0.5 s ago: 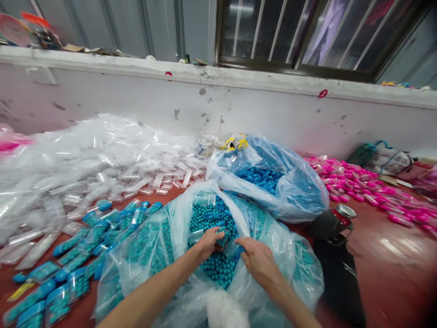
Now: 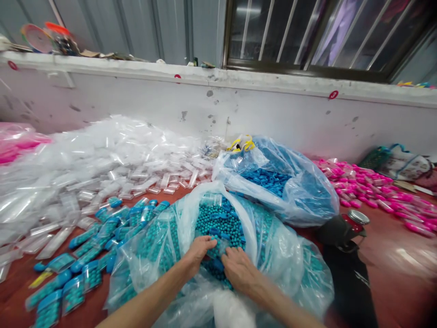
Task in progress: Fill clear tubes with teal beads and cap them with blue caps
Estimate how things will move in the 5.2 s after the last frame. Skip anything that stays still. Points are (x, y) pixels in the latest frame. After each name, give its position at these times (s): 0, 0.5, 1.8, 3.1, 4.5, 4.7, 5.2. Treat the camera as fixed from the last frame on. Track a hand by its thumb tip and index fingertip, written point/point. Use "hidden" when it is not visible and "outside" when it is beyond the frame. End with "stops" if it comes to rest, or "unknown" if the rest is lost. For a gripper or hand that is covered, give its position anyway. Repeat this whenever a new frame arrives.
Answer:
blue cap: (225, 254) (219, 241) (222, 241) (220, 246) hidden hidden hidden
clear plastic tube: hidden hidden hidden hidden hidden (232, 224) (215, 240)
left hand: (220, 240)/(218, 245) (219, 239)/(217, 246) (225, 245)/(221, 235) (228, 251)/(228, 242) (235, 228)/(234, 229) (236, 219)/(236, 223) (221, 232)/(218, 235)
right hand: (231, 265)/(225, 265) (230, 247)/(222, 241) (228, 248)/(225, 256) (215, 274)/(220, 234) (243, 241)/(235, 234) (243, 248)/(236, 235) (232, 246)/(228, 246)

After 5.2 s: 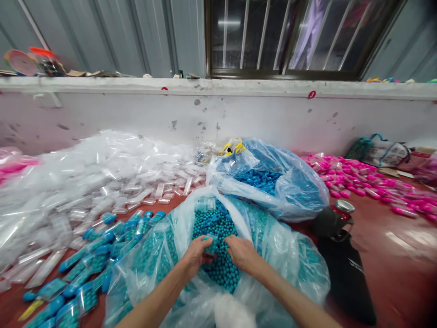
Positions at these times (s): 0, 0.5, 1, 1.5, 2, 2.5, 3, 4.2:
clear plastic tube: (212, 245) (200, 261) (208, 267) (207, 265) (210, 269) (212, 272) (211, 272) (211, 264)
left hand: (217, 237)/(215, 240) (205, 250)/(205, 254) (216, 256)/(214, 258) (212, 255)/(210, 259) (215, 260)/(214, 255) (217, 263)/(214, 248) (217, 265)/(217, 255) (219, 262)/(219, 251)
right hand: (229, 249)/(225, 250) (204, 242)/(204, 237) (222, 265)/(211, 249) (223, 265)/(218, 263) (221, 258)/(212, 258) (222, 260)/(219, 271) (221, 267)/(215, 270) (207, 301)/(211, 245)

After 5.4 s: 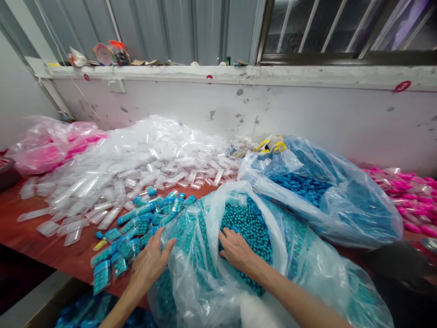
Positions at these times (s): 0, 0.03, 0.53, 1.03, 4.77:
large clear plastic bag of teal beads: (249, 269) (249, 269) (245, 258) (250, 272) (264, 224)
left hand: (172, 239)/(165, 228) (175, 241)/(167, 230) (193, 234)/(194, 227) (221, 208)/(222, 202) (218, 213)/(222, 214)
right hand: (225, 248)/(219, 239) (223, 245)/(217, 237) (223, 295)/(221, 251) (247, 234)/(243, 228) (248, 224)/(251, 197)

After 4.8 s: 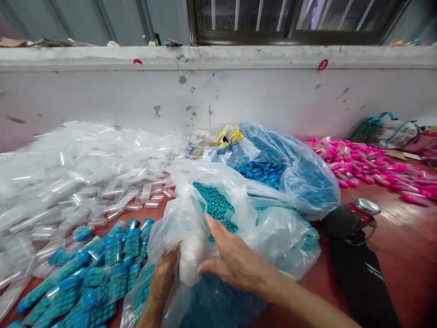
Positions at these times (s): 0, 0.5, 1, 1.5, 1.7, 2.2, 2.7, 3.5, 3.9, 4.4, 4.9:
large clear plastic bag of teal beads: (222, 251) (218, 258) (219, 265) (219, 268) (219, 272) (221, 274) (220, 273) (220, 268) stops
clear plastic tube: hidden hidden hidden (197, 272) (197, 272) (197, 272) (197, 272) (198, 270) (206, 264) (208, 260) (201, 266)
left hand: (172, 244)/(181, 238) (173, 286)/(157, 265) (194, 293)/(198, 283) (185, 301)/(190, 300) (178, 310)/(184, 309) (182, 306)/(194, 288) (194, 319)/(200, 295) (207, 286)/(210, 256) (206, 258)/(206, 245) (210, 263)/(204, 246) (207, 269)/(203, 254)
right hand: (199, 265)/(203, 218) (193, 286)/(188, 270) unknown

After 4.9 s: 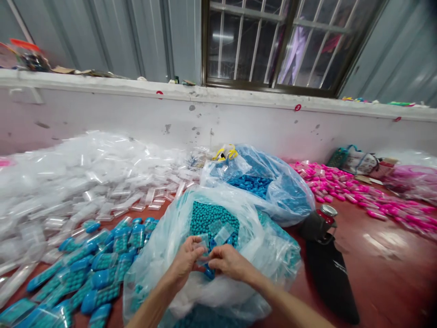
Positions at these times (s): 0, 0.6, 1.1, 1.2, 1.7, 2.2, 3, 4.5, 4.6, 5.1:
clear plastic tube: (202, 245) (205, 243) (203, 233) (203, 232) (209, 240) (206, 241) (205, 242) (204, 248) stops
blue cap: hidden hidden hidden hidden hidden (228, 234) (209, 233) (207, 238) stops
left hand: (207, 247)/(203, 240) (205, 255)/(206, 250) unknown
right hand: (213, 255)/(211, 259) (222, 212)/(221, 207) (234, 244)/(230, 241) (235, 242)/(230, 239) (234, 247)/(229, 252) (226, 238)/(225, 237) (211, 234)/(207, 236) (214, 241)/(212, 249) (213, 245)/(212, 252) (212, 243)/(211, 253)

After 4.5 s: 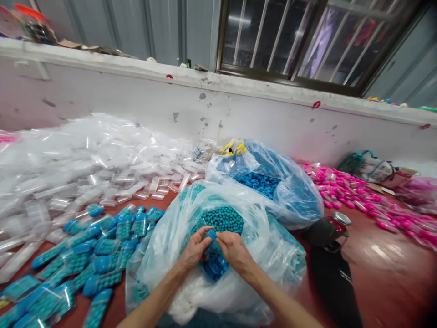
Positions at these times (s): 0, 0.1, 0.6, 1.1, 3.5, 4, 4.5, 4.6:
large clear plastic bag of teal beads: (216, 256) (216, 256) (216, 256) (216, 256) (223, 254) (213, 261) (223, 259) (224, 258)
left hand: (214, 238)/(214, 230) (214, 239)/(213, 232) (213, 238)/(213, 231) (217, 237)/(216, 230) (169, 257)/(168, 253) unknown
right hand: (218, 239)/(216, 246) (217, 242)/(215, 249) (217, 241)/(214, 250) (222, 233)/(219, 221) (280, 235)/(280, 233) (275, 261)/(274, 254) (284, 246)/(281, 244) (285, 245)/(284, 240)

